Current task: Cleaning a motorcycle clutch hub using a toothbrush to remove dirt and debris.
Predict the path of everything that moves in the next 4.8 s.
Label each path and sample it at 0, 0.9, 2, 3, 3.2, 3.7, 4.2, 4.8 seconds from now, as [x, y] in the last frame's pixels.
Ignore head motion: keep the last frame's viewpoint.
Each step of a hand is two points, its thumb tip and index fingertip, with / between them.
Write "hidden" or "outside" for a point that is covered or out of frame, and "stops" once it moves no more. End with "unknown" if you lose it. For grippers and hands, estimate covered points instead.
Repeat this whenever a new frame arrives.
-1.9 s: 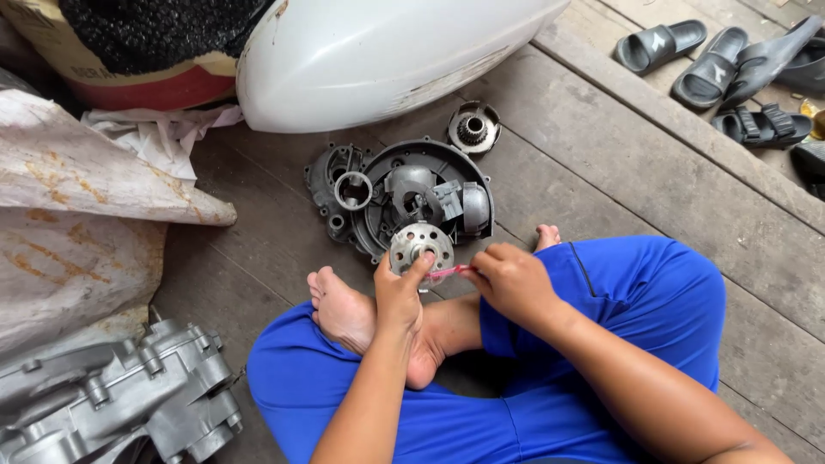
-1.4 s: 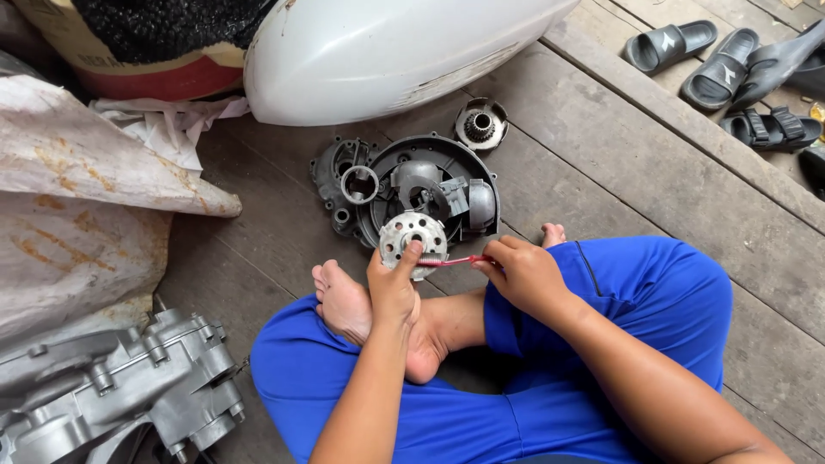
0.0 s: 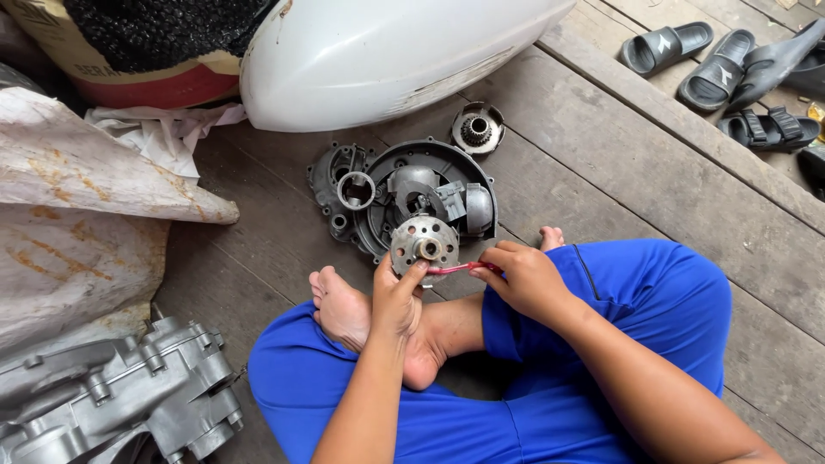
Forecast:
left hand: [430, 256]/[414, 247] [423, 258]/[411, 246] [435, 256]/[423, 245] [427, 253]/[421, 241] [428, 255]/[422, 241] [440, 259]/[434, 246] [447, 260]/[439, 247] [450, 260]/[437, 250]

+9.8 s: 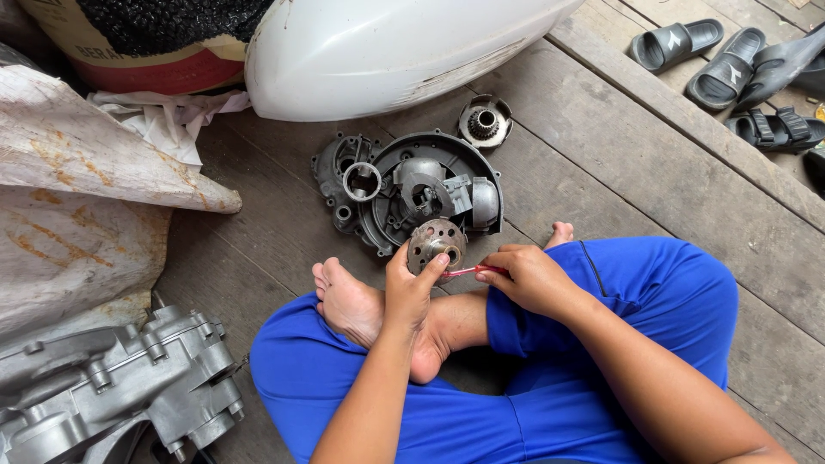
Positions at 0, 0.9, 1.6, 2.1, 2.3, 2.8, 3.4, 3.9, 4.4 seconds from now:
left hand: [452, 254]/[438, 241] [444, 250]/[432, 238] [468, 268]/[450, 245] [450, 255]/[431, 239] [444, 247]/[426, 236] [440, 246]/[422, 237] [442, 248]/[426, 237] [455, 256]/[438, 236] [453, 258]/[433, 234]

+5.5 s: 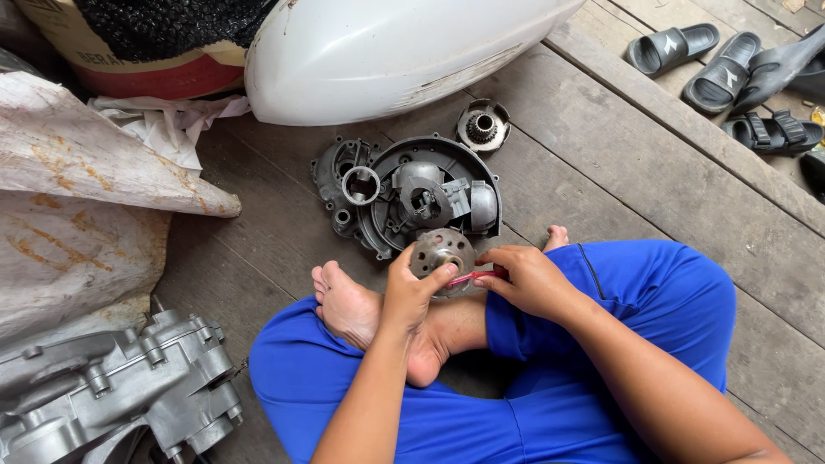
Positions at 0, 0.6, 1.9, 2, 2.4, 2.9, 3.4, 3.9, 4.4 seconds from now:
left hand: [458, 268]/[441, 243] [469, 273]/[451, 245] [468, 273]/[448, 245] [469, 274]/[449, 246] [461, 266]/[441, 240] [469, 274]/[450, 245] [475, 278]/[457, 249] stops

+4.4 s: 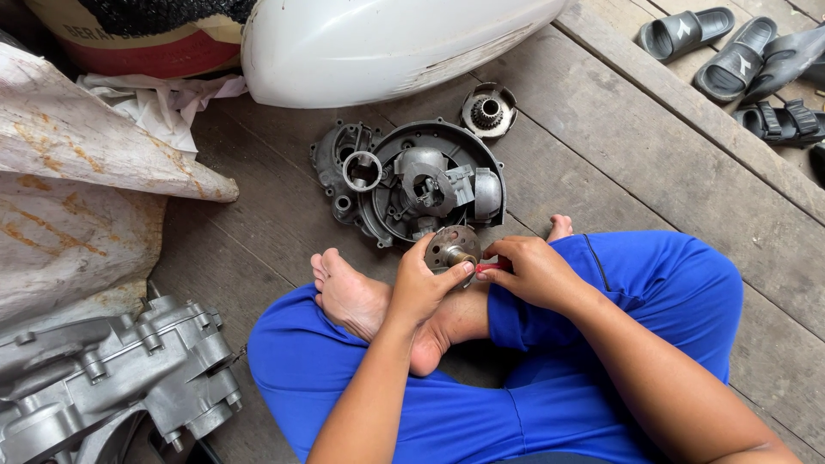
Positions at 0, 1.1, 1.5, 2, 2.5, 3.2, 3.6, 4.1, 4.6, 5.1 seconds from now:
round perforated metal clutch hub: [452, 253] [443, 248] [446, 247] [442, 244] [425, 236] [423, 235] [420, 234] [426, 236] stops
left hand: [477, 269]/[460, 243] [464, 259]/[445, 238] [463, 256]/[444, 232] [451, 251]/[433, 230] [433, 234]/[413, 222] [430, 238]/[410, 218] [431, 233]/[409, 220] [433, 236]/[413, 225] [441, 238]/[420, 226] [444, 239]/[422, 224]

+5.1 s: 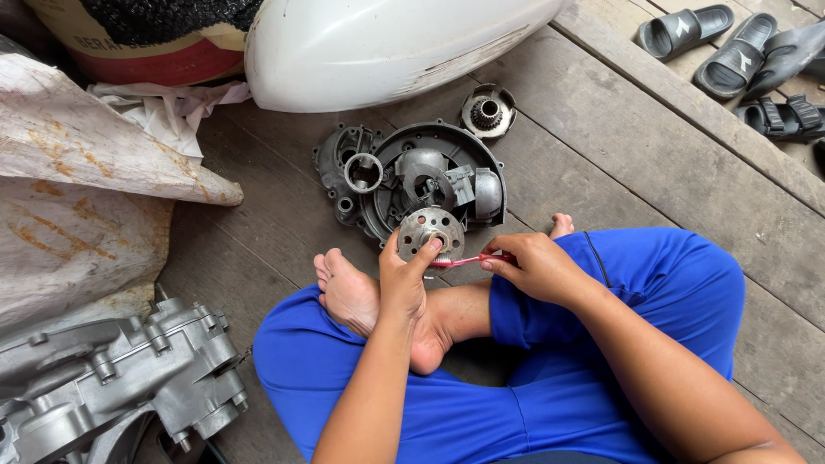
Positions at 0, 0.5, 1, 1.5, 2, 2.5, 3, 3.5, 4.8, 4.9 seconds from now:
round perforated metal clutch hub: [431, 237] [438, 238] [447, 242] stops
left hand: [445, 238]/[423, 224] [458, 247]/[436, 224] [471, 256]/[449, 233] [458, 247]/[438, 229] [472, 258]/[451, 232] [460, 249]/[440, 227] [470, 255]/[450, 236] stops

